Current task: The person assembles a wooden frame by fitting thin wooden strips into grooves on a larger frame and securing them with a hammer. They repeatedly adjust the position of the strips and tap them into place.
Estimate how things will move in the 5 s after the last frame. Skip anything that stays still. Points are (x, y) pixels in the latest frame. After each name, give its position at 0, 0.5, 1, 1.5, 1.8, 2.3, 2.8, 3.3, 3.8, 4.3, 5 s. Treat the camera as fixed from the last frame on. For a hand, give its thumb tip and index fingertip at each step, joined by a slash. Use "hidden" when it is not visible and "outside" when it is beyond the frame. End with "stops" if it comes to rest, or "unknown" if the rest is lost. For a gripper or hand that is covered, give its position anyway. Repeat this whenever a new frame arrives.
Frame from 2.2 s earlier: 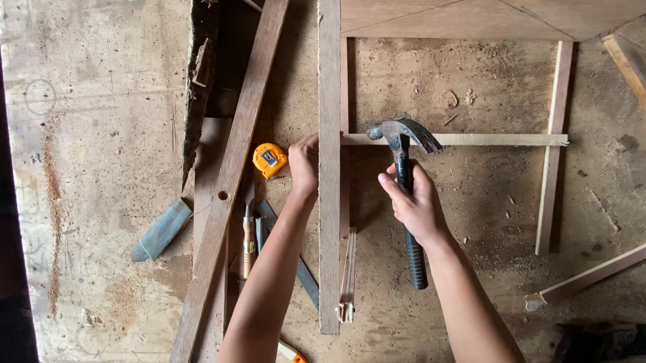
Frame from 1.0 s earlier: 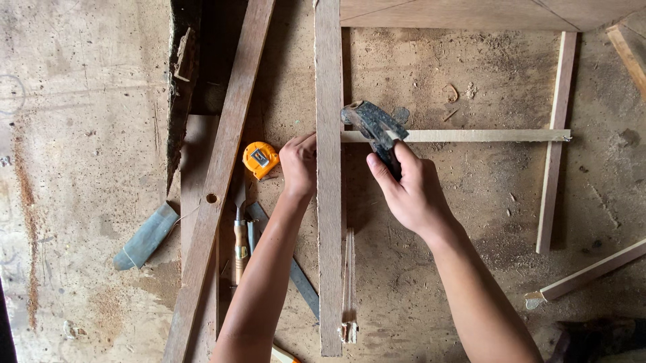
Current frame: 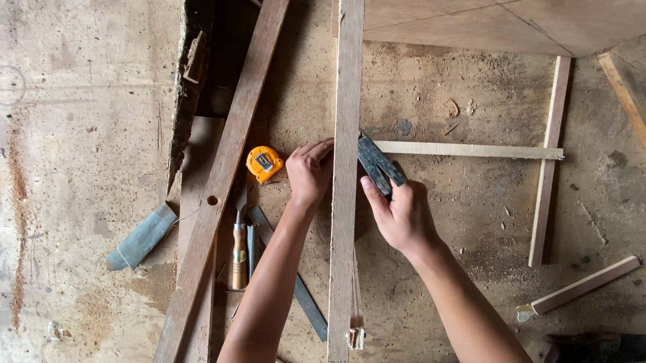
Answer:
claw hammer with black handle: (384, 179) (374, 174) (378, 171) (382, 171) (379, 167) (380, 167) (385, 169) (381, 177) (377, 177) (364, 176) (372, 180)
wooden frame with plywood panel: (454, 149) (450, 150) (450, 150) (451, 152) (448, 150) (442, 153) (447, 151) stops
left hand: (335, 153)/(336, 142) (334, 151)/(334, 141) (336, 144)/(341, 136) (335, 156)/(338, 147) (318, 154)/(324, 137) (328, 174)/(318, 145) (328, 184)/(334, 163) (325, 182)/(326, 151) stops
right hand: (365, 176)/(366, 166) (359, 175)/(364, 174) (365, 174)/(372, 171) (371, 177)/(378, 186) (371, 175)/(377, 188) (369, 176)/(378, 187) (377, 178)/(381, 185) (364, 183)/(370, 183) (364, 183)/(369, 185) (360, 188)/(370, 190) (364, 186)/(366, 182)

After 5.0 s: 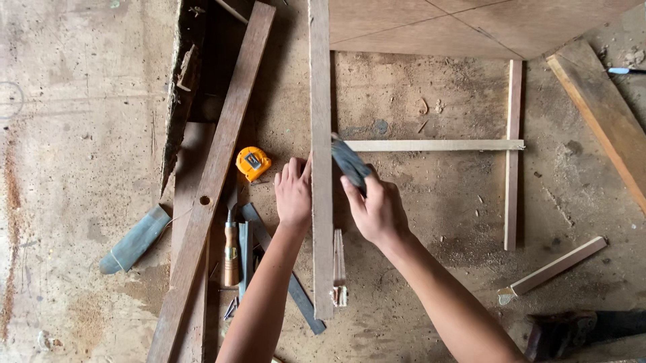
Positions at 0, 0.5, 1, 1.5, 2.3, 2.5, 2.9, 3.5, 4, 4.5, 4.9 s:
claw hammer with black handle: (354, 171) (348, 174) (358, 166) (340, 155) (388, 178) (358, 156) (367, 166) (333, 148) (329, 146) (368, 146) (381, 171)
wooden frame with plywood panel: (421, 145) (420, 147) (411, 145) (411, 136) (420, 141) (412, 143) (414, 140) (406, 134) (407, 128) (410, 120) (408, 136)
left hand: (311, 176)/(310, 146) (316, 174)/(311, 140) (320, 168)/(307, 138) (321, 167)/(308, 137) (322, 169)/(306, 137) (320, 166)/(307, 136) (319, 168)/(306, 138) (319, 170)/(305, 139) (319, 170)/(304, 138) (320, 168)/(304, 134) (312, 166)/(299, 136)
right hand: (347, 176)/(349, 174) (342, 178)/(348, 178) (346, 179)/(344, 177) (346, 177)/(357, 205) (339, 175)/(348, 198) (338, 177)/(343, 191) (342, 175)/(344, 172) (336, 173)/(350, 196) (328, 173)/(346, 194) (349, 167)/(357, 177) (369, 180)/(378, 191)

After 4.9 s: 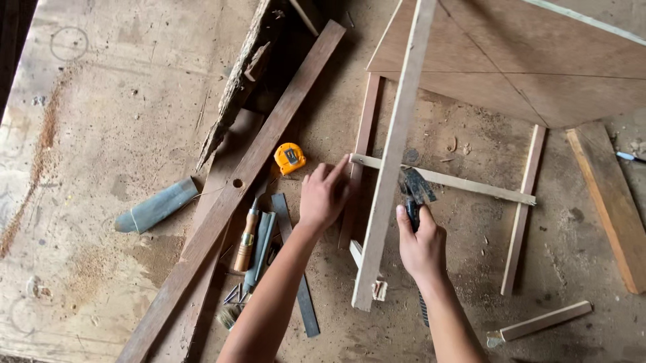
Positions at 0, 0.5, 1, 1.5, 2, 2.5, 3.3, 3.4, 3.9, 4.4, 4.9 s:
claw hammer with black handle: (414, 204) (451, 223) (430, 197) (416, 181) (395, 188) (419, 186) (420, 202) (406, 191) (416, 193) (438, 182) (424, 174)
wooden frame with plywood panel: (443, 179) (470, 194) (458, 197) (452, 194) (448, 189) (450, 182) (454, 196) (445, 183) (451, 193) stops
left hand: (348, 183)/(346, 152) (412, 350)/(406, 350) (433, 222)/(412, 185) (432, 226)/(413, 186) (426, 220)/(416, 184) (422, 211)/(414, 185) (424, 220)/(413, 185) (421, 220)/(411, 187) (419, 217)/(409, 185) (439, 228)/(409, 183) (442, 231)/(411, 185)
right hand: (402, 208)/(406, 221) (436, 231)/(439, 245) (420, 205)/(421, 199) (400, 188)/(400, 192) (390, 197)/(395, 199) (402, 193)/(399, 185) (399, 198)/(397, 190) (391, 197)/(395, 192) (396, 191)/(392, 189) (426, 193)/(420, 184) (411, 175)/(408, 169)

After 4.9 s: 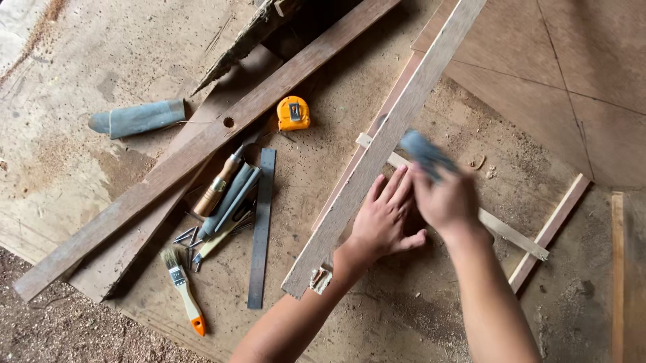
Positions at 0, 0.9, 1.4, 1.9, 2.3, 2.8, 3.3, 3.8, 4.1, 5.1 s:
claw hammer with black handle: (428, 161) (404, 171) (403, 169) (412, 164) (441, 169) (407, 185) (394, 178) (400, 163) (401, 167) (398, 161)
wooden frame with plywood panel: (452, 197) (456, 203) (454, 197) (464, 197) (462, 207) (456, 228) (445, 225) (450, 204) (444, 201) (441, 201)
left hand: (427, 236)/(412, 177) (422, 238)/(414, 186) (424, 241)/(415, 187) (427, 242)/(412, 186) (409, 268)/(416, 235) (293, 288)/(328, 247) (330, 258)/(322, 244) (317, 204)/(320, 201) (328, 206)/(315, 206) (330, 204)/(339, 179)
right hand: (413, 155)/(413, 152) (386, 168)/(392, 181) (391, 172)/(407, 180) (393, 159)/(398, 157) (432, 175)/(430, 185) (399, 191)/(400, 203) (383, 184)/(386, 190) (390, 171)/(393, 185) (383, 171)/(385, 184) (383, 169)/(383, 173)

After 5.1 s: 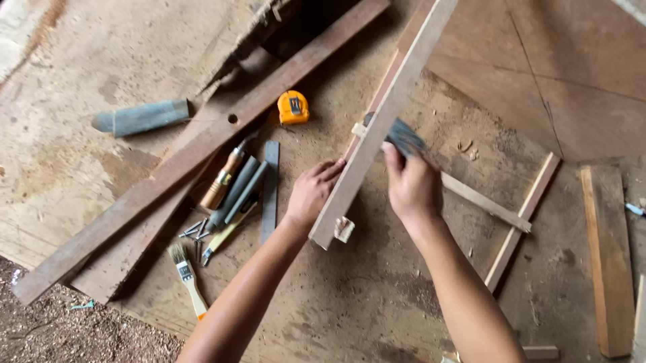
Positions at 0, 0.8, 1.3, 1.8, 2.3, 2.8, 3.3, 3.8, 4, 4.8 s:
claw hammer with black handle: (406, 143) (416, 156) (411, 134) (406, 139) (421, 129) (392, 145) (410, 173) (396, 211) (393, 211) (440, 290)
wooden frame with plywood panel: (445, 180) (447, 183) (448, 184) (456, 181) (458, 185) (450, 174) (455, 193) (455, 192) (461, 197) (500, 252)
left hand: (340, 189)/(348, 166) (341, 194)/(348, 164) (342, 193)/(348, 168) (339, 184)/(352, 164) (342, 182)/(351, 165) (339, 187)/(353, 166) (348, 177)/(342, 167) (358, 176)/(347, 180) (360, 185)/(347, 191) (435, 329)/(413, 323)
right hand: (393, 150)/(392, 155) (406, 146)/(402, 145) (398, 141)/(395, 158) (411, 123)/(413, 155) (408, 130)/(405, 164) (393, 155)/(393, 155) (399, 177)/(395, 190) (395, 218)/(396, 227) (396, 218)/(399, 226) (454, 332)/(457, 335)

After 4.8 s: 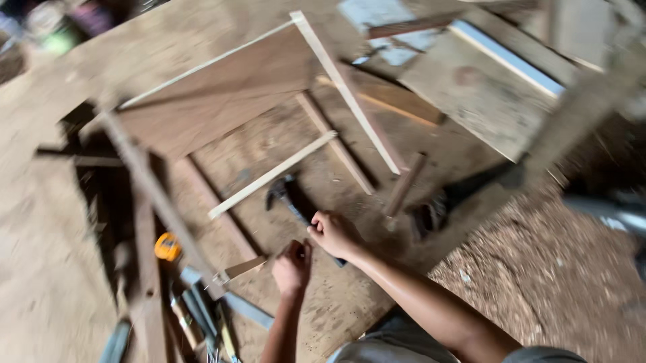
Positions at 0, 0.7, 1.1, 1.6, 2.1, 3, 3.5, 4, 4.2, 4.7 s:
claw hammer with black handle: (301, 212) (301, 212) (301, 212) (295, 234) (312, 238) stops
wooden frame with plywood panel: (274, 174) (274, 174) (274, 174) (241, 180) (245, 181) (276, 192) (298, 201) (336, 208) (344, 210) (333, 197)
left hand: (307, 240)/(299, 253) (278, 239)/(261, 237) (269, 265)/(264, 268) (209, 270)/(199, 272) (217, 250)/(217, 253) (230, 261)/(235, 263) (280, 264)/(286, 264) (340, 268)/(340, 265) (343, 265)/(344, 263) (336, 263)/(346, 259)
right hand: (311, 228)/(317, 226) (335, 216)/(343, 213) (283, 235)/(290, 230) (279, 233)/(291, 234) (237, 296)/(246, 260) (305, 286)/(306, 275) (353, 281)/(348, 275) (416, 257)/(408, 252) (438, 249)/(417, 248) (359, 248)/(369, 236)

